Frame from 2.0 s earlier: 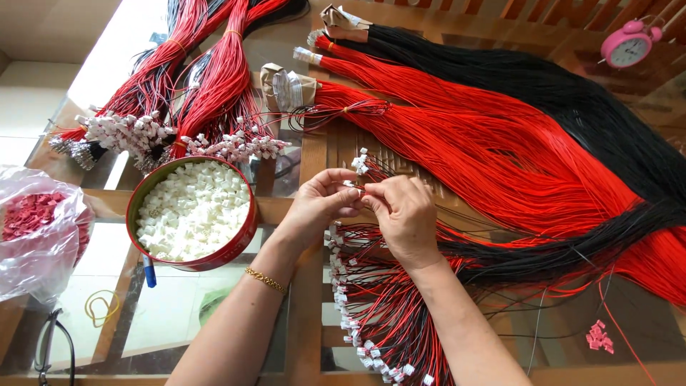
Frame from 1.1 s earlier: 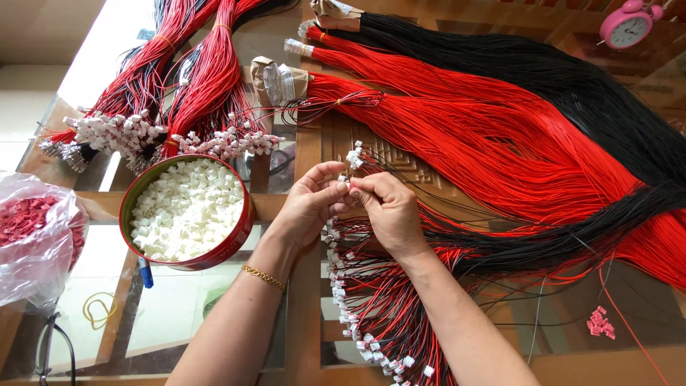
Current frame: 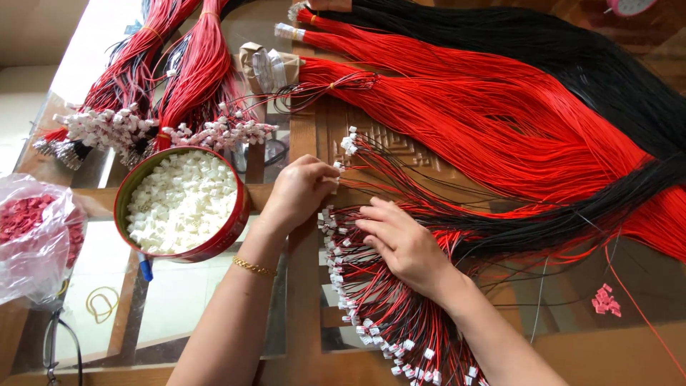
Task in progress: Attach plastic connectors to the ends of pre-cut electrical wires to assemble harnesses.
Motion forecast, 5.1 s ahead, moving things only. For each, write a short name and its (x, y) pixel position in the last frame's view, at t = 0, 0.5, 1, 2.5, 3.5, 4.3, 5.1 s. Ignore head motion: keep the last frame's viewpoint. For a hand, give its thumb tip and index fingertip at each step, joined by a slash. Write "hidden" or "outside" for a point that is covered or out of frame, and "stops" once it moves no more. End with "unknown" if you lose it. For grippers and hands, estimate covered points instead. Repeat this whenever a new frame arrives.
red and black wire pair with white connector: (338, 166) (358, 166) (358, 166) hidden hidden hidden hidden
red and black wire pair with white connector: hidden (346, 181) (346, 171) (359, 154) (340, 165) (344, 167) (346, 181)
small pink plastic clip: hidden hidden hidden (563, 234) (346, 171) (346, 175) hidden
left hand: (334, 187)/(335, 177) (339, 190)/(336, 179) (337, 183)/(338, 179) (351, 164)/(357, 154) (341, 169)/(337, 153) (343, 172)/(341, 154) (348, 182)/(346, 153)
right hand: (364, 237)/(357, 223) (625, 318)/(621, 308) (597, 304)/(598, 309) (564, 233)/(573, 227) (349, 181)/(348, 171) (344, 182)/(346, 176) (351, 184)/(352, 182)

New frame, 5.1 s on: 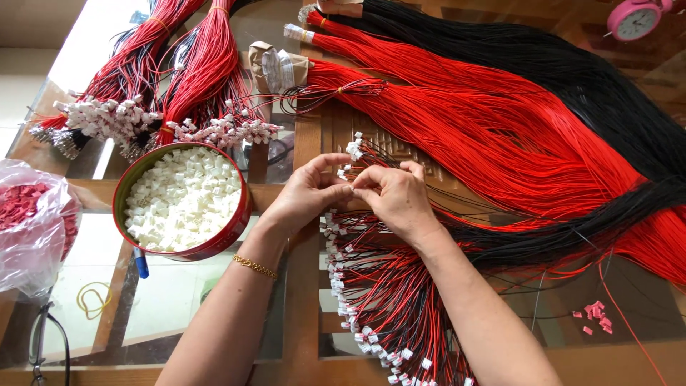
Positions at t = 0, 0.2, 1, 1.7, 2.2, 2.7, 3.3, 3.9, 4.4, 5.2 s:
red and black wire pair with white connector: (349, 189) (343, 174) (355, 169) hidden hidden hidden hidden hidden hidden hidden
red and black wire pair with white connector: hidden (356, 215) (354, 183) (356, 166) (351, 178) (353, 179) (355, 191) (351, 164) stops
red and black wire pair with white connector: hidden hidden hidden hidden hidden hidden hidden (353, 207) (343, 170) (352, 172)
small pink plastic clip: hidden hidden (604, 326) (464, 244) (357, 181) (358, 181) hidden hidden hidden hidden
left hand: (352, 190)/(350, 160) (342, 180)/(346, 165) (349, 185)/(355, 179) (352, 172)/(356, 164) (348, 176)/(349, 161) (351, 178)/(351, 161) (355, 190)/(356, 163) (337, 169)/(337, 159) (340, 173)/(342, 170) (348, 175)/(350, 170)
right hand: (355, 192)/(356, 190) (364, 213)/(361, 212) (614, 337)/(614, 329) (480, 215)/(482, 199) (354, 185)/(355, 177) (354, 190)/(356, 176) (360, 198)/(359, 190) (374, 215)/(364, 210) (613, 295)/(610, 284) (603, 306)/(607, 307)

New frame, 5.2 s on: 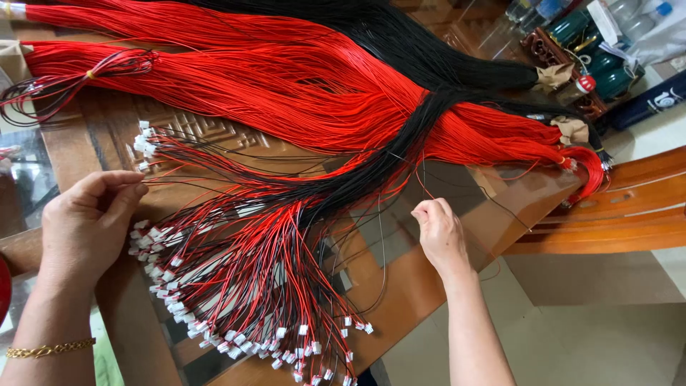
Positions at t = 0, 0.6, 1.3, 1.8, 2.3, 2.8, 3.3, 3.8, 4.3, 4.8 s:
red and black wire pair with white connector: (145, 181) (145, 172) (137, 188) (134, 190) (126, 193) (147, 210) (127, 188) hidden hidden hidden
red and black wire pair with white connector: hidden hidden hidden hidden hidden hidden (159, 225) (146, 170) (135, 164) (140, 164)
small pink plastic clip: hidden hidden (135, 192) (134, 196) (122, 201) hidden hidden hidden hidden hidden
left hand: (134, 189)/(135, 182) (141, 188)/(144, 174) (129, 194)/(117, 170) (128, 195)/(114, 169) (112, 203)/(104, 174) (138, 220)/(133, 183) (114, 182)/(109, 161) (141, 184)/(142, 174) (124, 181)/(121, 170) (133, 183)/(130, 173)
right hand: (418, 212)/(421, 212) (235, 196)/(223, 177) (135, 200)/(133, 191) (132, 203)/(130, 194) (133, 210)/(119, 202) (153, 222)/(150, 216) (188, 224)/(183, 221) (423, 188)/(420, 181) (443, 222)/(438, 215) (430, 221)/(433, 222)

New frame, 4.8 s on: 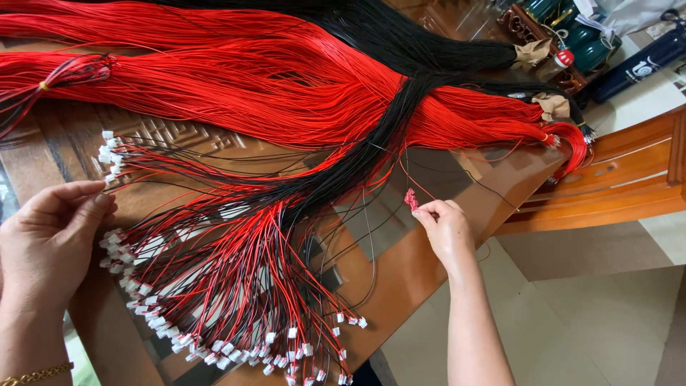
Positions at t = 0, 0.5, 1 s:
small pink plastic clip: (414, 209) (416, 209) (264, 180)
left hand: (104, 200)/(101, 190) (117, 198)/(115, 189) (106, 206)/(97, 186)
right hand: (418, 215)/(421, 216) (418, 214)/(419, 213) (276, 177)/(265, 165)

